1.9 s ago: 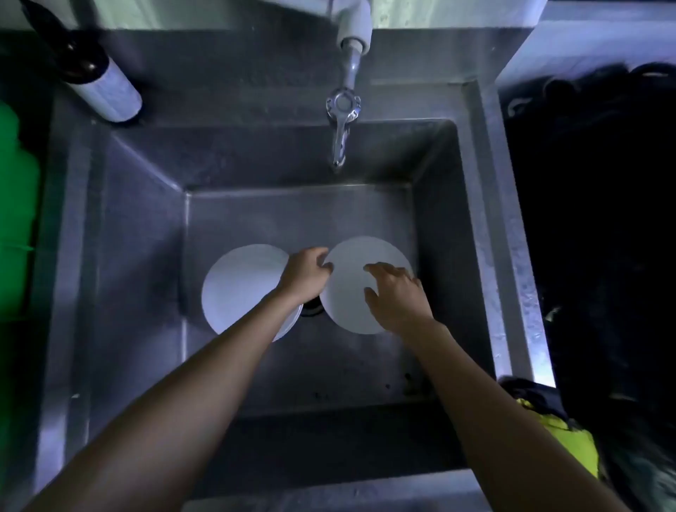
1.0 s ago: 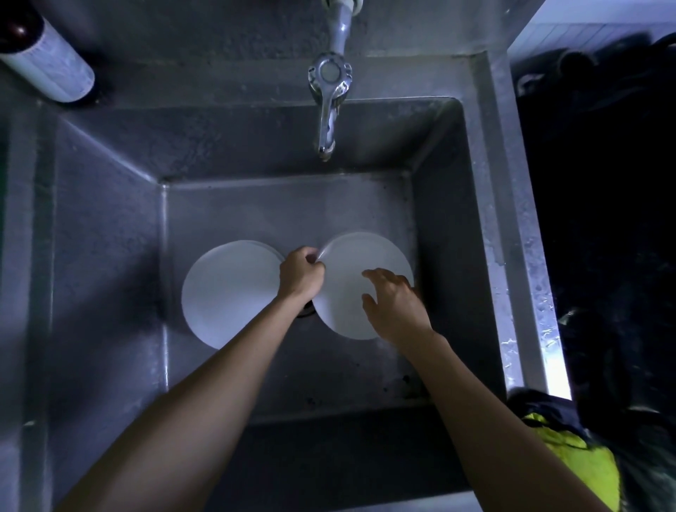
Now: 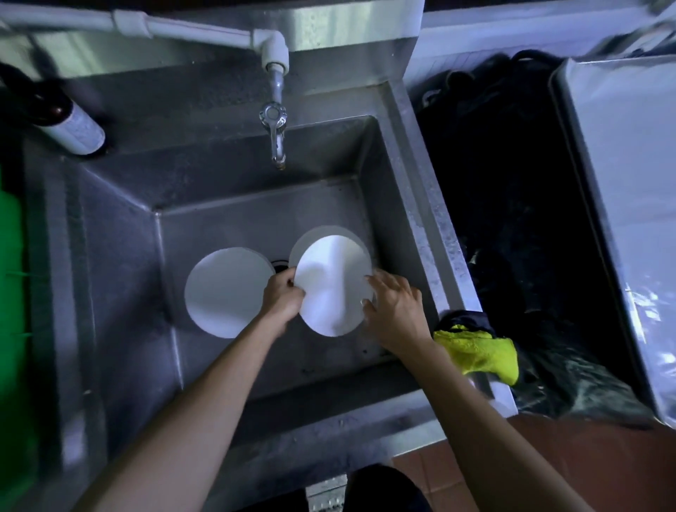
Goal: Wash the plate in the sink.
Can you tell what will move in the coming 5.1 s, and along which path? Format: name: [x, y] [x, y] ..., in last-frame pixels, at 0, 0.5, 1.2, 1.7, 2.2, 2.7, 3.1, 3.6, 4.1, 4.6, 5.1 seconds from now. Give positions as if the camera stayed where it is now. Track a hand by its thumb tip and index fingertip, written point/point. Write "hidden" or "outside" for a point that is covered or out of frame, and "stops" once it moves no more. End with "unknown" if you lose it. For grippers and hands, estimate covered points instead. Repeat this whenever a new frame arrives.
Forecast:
white round plate: [334, 285] [345, 307] [369, 331] [348, 319] [284, 315] [296, 301] [310, 298] [293, 273] [294, 260] [284, 272] [306, 291]
yellow and dark gray cloth: [475, 348] [475, 348] [469, 338] [372, 312] [298, 320] [301, 277] [294, 252] [311, 233] [317, 281] [318, 285] [308, 231]
left hand: [296, 297]/[312, 279] [302, 314]/[316, 295] [320, 339]/[326, 310] [308, 341]/[308, 310] [253, 344]/[259, 304] [261, 339]/[274, 298] [270, 332]/[277, 290] [266, 323]/[258, 278] [271, 315]/[261, 273] [258, 324]/[253, 285] [273, 335]/[269, 291]
right hand: [365, 300]/[366, 275] [427, 349]/[440, 319] [453, 363]/[459, 335] [368, 338]/[370, 300] [284, 351]/[281, 307] [280, 288]/[284, 256] [265, 265]/[266, 232] [306, 243]/[311, 215] [303, 302]/[309, 270] [312, 301]/[314, 269] [298, 243]/[298, 210]

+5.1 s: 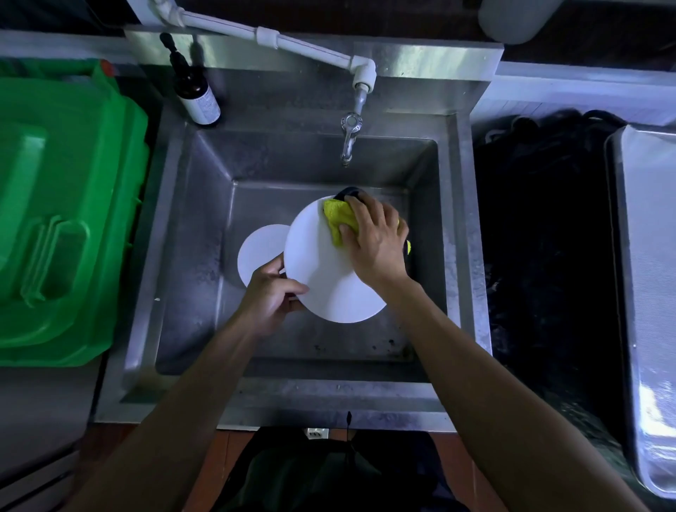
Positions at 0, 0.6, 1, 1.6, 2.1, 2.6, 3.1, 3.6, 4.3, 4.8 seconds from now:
white round plate: [341, 260] [346, 261] [347, 256] [336, 234] [329, 227] [325, 231] [326, 239] [333, 246] [341, 242] [343, 232]
yellow and dark gray cloth: [355, 219] [329, 245] [335, 213] [360, 229] [331, 260] [361, 250] [371, 231] [364, 216] [363, 228] [379, 230]
left hand: [306, 291]/[312, 256] [306, 295]/[317, 265] [306, 283]/[317, 249] [304, 271]/[307, 237] [299, 276]/[304, 240] [293, 273]/[295, 245] [284, 273]/[294, 248] [284, 260]/[305, 237] [295, 248]/[326, 225] [280, 237]/[312, 265]
right hand: [344, 225]/[351, 200] [309, 261]/[305, 231] [313, 221]/[316, 193] [351, 239]/[361, 214] [313, 272]/[322, 245] [351, 255]/[383, 234] [361, 239]/[384, 213] [357, 233]/[367, 191] [385, 239]/[375, 213] [400, 238]/[393, 214]

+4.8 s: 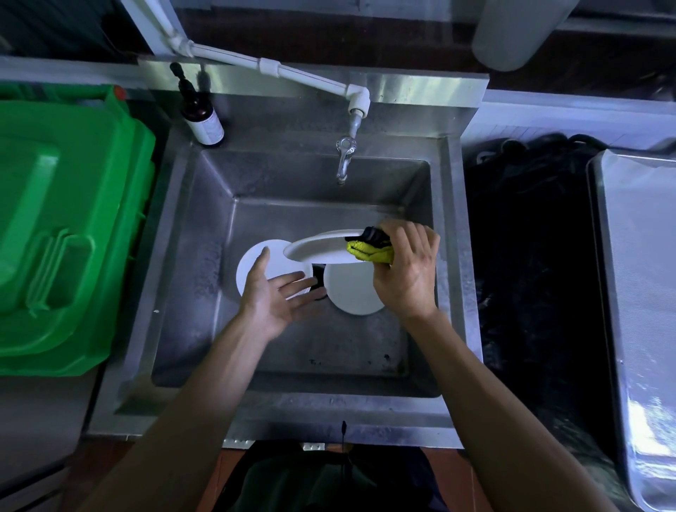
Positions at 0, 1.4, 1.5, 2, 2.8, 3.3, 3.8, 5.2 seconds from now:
white round plate: [336, 247] [319, 255] [319, 252] [317, 240] [326, 262] [333, 265] [336, 268] [322, 254]
yellow and dark gray cloth: [371, 246] [330, 268] [331, 267] [332, 270] [363, 235] [346, 220] [321, 227] [345, 241]
left hand: [277, 252]/[307, 278] [301, 258]/[310, 252] [299, 259]/[306, 250] [299, 252]/[305, 245] [302, 280]/[308, 259] [312, 284]/[317, 264] [321, 280]/[325, 262] [306, 270]/[310, 252]
right hand: [391, 254]/[383, 231] [330, 271]/[334, 247] [328, 273]/[333, 248] [319, 279]/[331, 258] [360, 232]/[369, 224] [341, 217]/[352, 200] [307, 241]/[311, 219] [342, 245]/[351, 228]

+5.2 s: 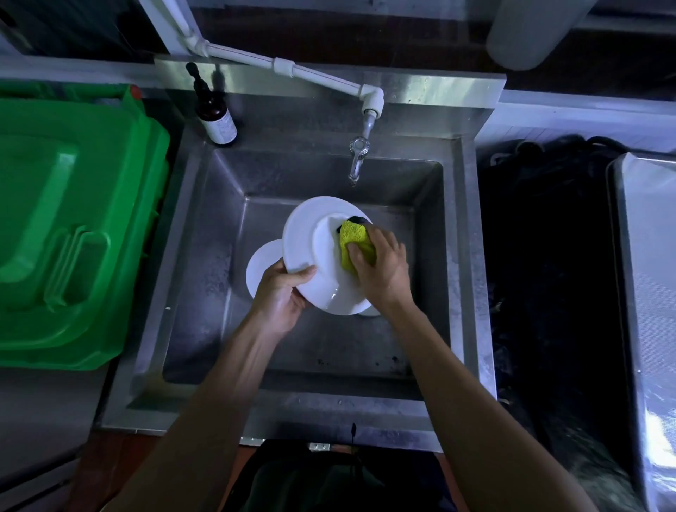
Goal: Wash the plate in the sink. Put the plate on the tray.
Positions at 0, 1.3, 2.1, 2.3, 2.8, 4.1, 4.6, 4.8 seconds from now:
white round plate: [333, 255] [320, 252] [332, 282] [332, 280] [361, 264] outside outside outside
yellow and dark gray cloth: [356, 242] [379, 254] [331, 235] [328, 242] [371, 255] outside outside outside
left hand: [317, 271]/[321, 253] [295, 274]/[301, 254] [312, 296]/[318, 279] [316, 295]/[320, 278] [346, 278]/[350, 268] outside outside outside
right hand: [353, 246]/[363, 230] [377, 252]/[380, 251] [320, 243]/[333, 219] [310, 257]/[323, 224] [355, 267]/[378, 233] outside outside outside

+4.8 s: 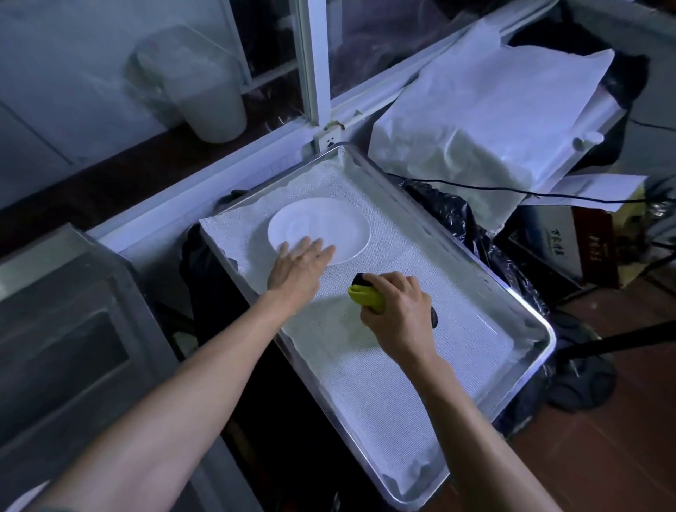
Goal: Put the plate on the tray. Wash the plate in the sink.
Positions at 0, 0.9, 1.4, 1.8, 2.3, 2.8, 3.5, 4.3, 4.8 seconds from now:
white round plate: [134, 459] [134, 459] [134, 459] [134, 459] [134, 459] [134, 459] [119, 464] outside outside
yellow and dark gray cloth: [372, 295] [318, 328] [48, 448] [12, 505] [80, 462] [104, 448] [110, 465] [63, 498] outside
left hand: [306, 268]/[330, 241] [266, 328]/[266, 338] [39, 493]/[57, 460] outside [70, 502]/[79, 497] [93, 477]/[104, 466] [105, 489]/[105, 476] outside/[59, 507] outside
right hand: [366, 307]/[363, 278] [314, 345]/[307, 308] [46, 470]/[34, 425] outside/[5, 487] [83, 477]/[71, 452] [105, 463]/[99, 438] [110, 481]/[105, 453] outside/[60, 481] outside

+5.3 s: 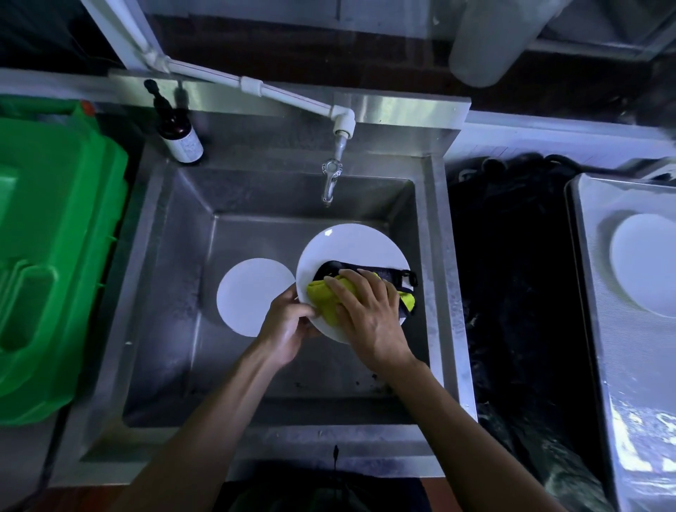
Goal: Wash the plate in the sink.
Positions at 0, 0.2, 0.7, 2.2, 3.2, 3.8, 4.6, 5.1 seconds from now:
white round plate: [353, 282] [361, 296] [354, 296] [335, 281] [346, 294] [346, 298] [330, 270] [325, 266]
yellow and dark gray cloth: [351, 292] [348, 280] [353, 250] [370, 277] [324, 285] [340, 249] [350, 292] [349, 293]
left hand: [318, 316]/[330, 286] [319, 325]/[332, 298] [317, 317]/[322, 287] [307, 320]/[311, 294] [313, 332]/[321, 300] [309, 327]/[317, 296] [307, 314]/[310, 283] [300, 316]/[304, 285]
right hand: [337, 306]/[331, 278] [330, 289]/[325, 266] [347, 255]/[347, 231] [375, 290]/[377, 265] [312, 302]/[304, 273] [334, 253]/[330, 228] [346, 308]/[349, 280] [345, 305]/[355, 280]

